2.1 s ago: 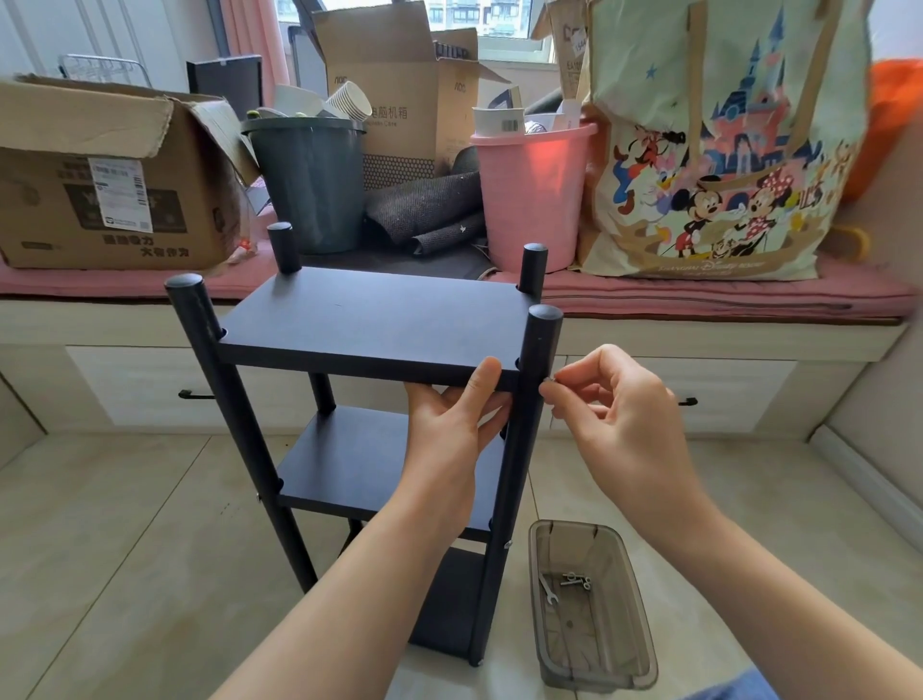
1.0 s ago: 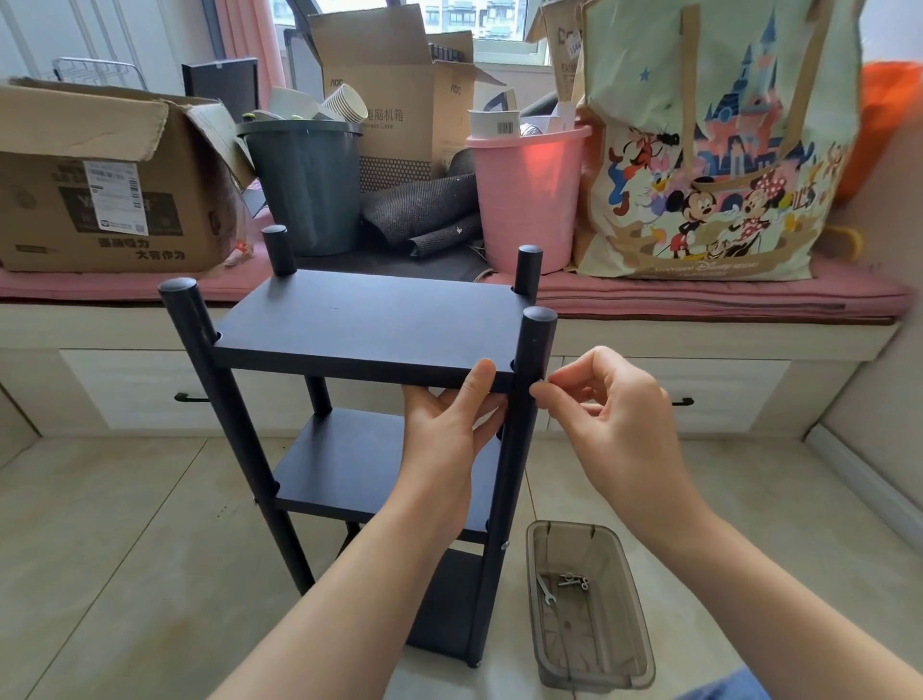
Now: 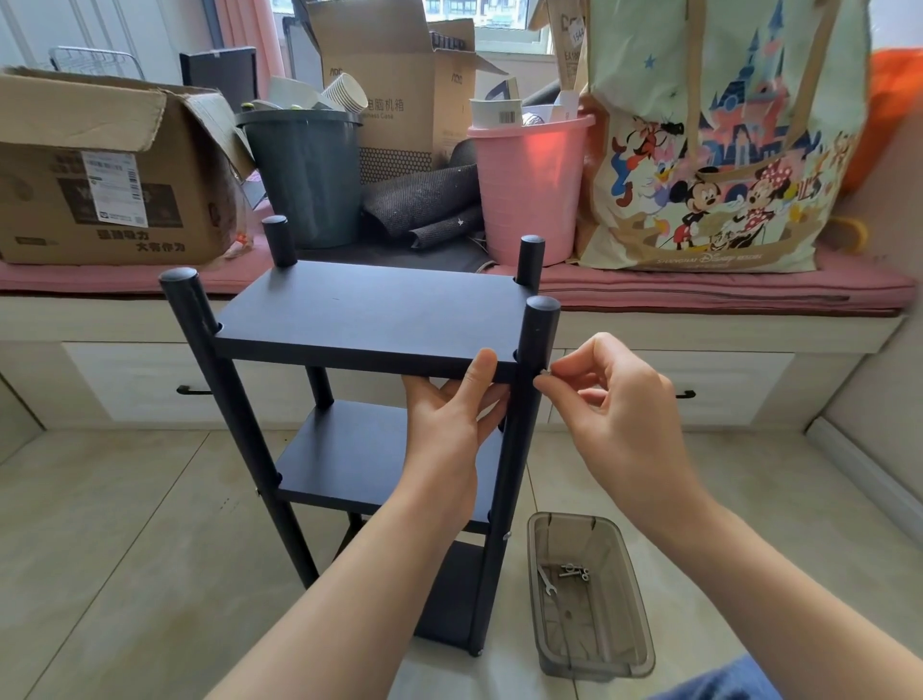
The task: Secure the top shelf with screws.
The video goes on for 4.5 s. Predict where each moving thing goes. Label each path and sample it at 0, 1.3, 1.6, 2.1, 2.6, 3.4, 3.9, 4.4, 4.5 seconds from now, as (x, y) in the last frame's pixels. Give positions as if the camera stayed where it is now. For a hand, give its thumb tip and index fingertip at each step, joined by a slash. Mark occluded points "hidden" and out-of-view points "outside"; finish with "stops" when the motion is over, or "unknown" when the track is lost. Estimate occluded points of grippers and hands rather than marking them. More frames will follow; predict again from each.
left hand: (492, 354)/(458, 339) (492, 355)/(461, 345) (493, 354)/(459, 339) (493, 356)/(465, 346) (488, 351)/(462, 339) (493, 354)/(487, 362) (493, 351)/(481, 350) stops

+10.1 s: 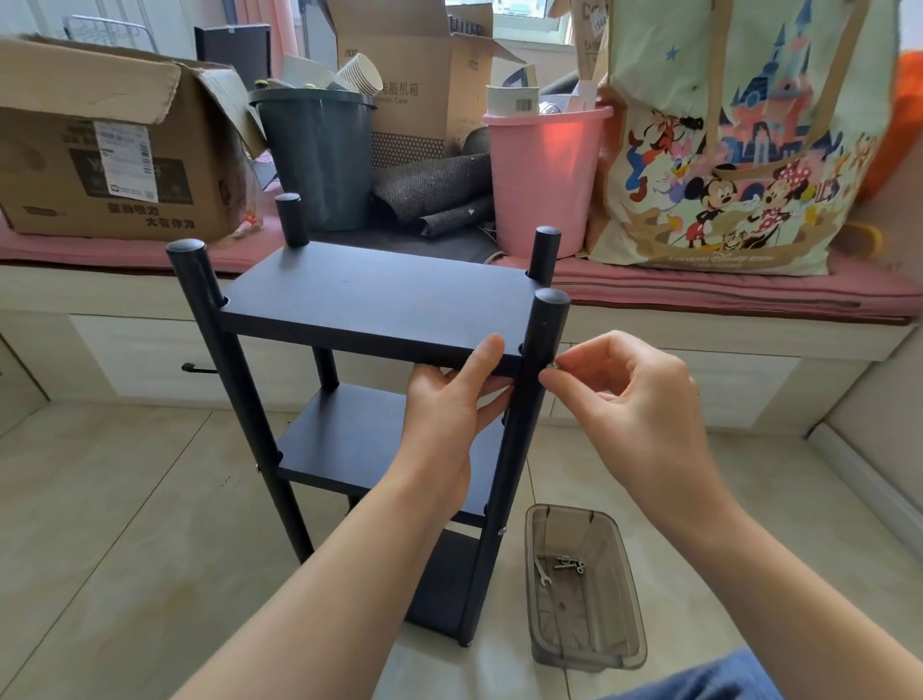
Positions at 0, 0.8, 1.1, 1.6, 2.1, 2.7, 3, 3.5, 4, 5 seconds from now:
left hand: (499, 342)/(490, 346) (502, 336)/(490, 338) (504, 335)/(490, 335) (504, 336)/(491, 335) (505, 333)/(489, 328) (509, 334)/(497, 326) (504, 332)/(490, 325) (508, 335)/(497, 331) (508, 331)/(498, 324) (508, 328)/(498, 319)

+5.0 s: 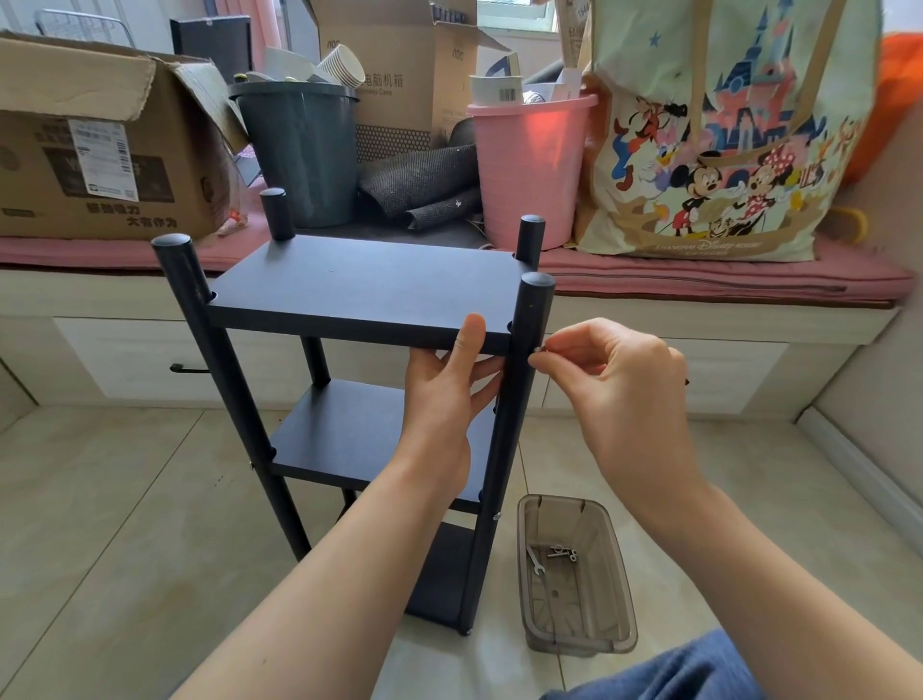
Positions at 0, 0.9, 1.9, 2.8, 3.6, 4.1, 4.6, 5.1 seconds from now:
black three-tier shelf rack: (375, 419) (373, 432) (357, 425) (362, 422) (373, 422) (395, 424) (461, 400) (483, 384)
left hand: (485, 321)/(477, 312) (421, 334)/(440, 354) (429, 366)/(421, 318) (428, 371)/(427, 311) (434, 367)/(430, 312) (451, 364)/(449, 318) (502, 343)/(497, 302) (516, 341)/(515, 305)
right hand: (529, 352)/(538, 344) (466, 385)/(468, 303) (471, 312)/(485, 310) (438, 321)/(424, 301) (463, 330)/(436, 328) (540, 419)/(526, 423) (577, 554)/(570, 555) (575, 573)/(570, 571)

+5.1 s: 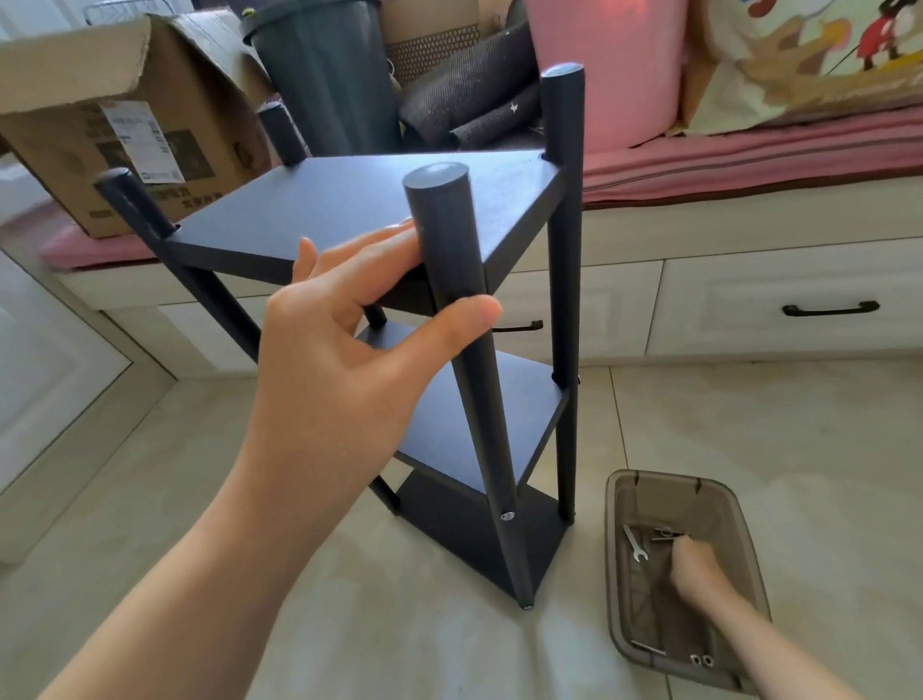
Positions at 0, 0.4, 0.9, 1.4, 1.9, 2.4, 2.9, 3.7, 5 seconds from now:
black three-tier shelf rack: (437, 378) (446, 371) (448, 373) (446, 375) (373, 412) (293, 436) (135, 423) (183, 487) (252, 528)
small silver screw: hidden hidden hidden hidden (620, 497) (450, 404) (243, 343) (177, 436) (154, 549)
left hand: (496, 295)/(486, 227) (496, 295)/(479, 223) (497, 300)/(459, 232) (502, 294)/(478, 215) (482, 308)/(469, 255) (290, 207)/(202, 127) outside outside (54, 641)/(104, 614)
right hand: (688, 568)/(680, 567) (679, 547)/(675, 564) (686, 545)/(673, 546) (686, 550)/(675, 555) (615, 506)/(615, 501) (442, 396)/(444, 417) (231, 342)/(243, 357) (167, 435)/(169, 438) (148, 556)/(149, 567)

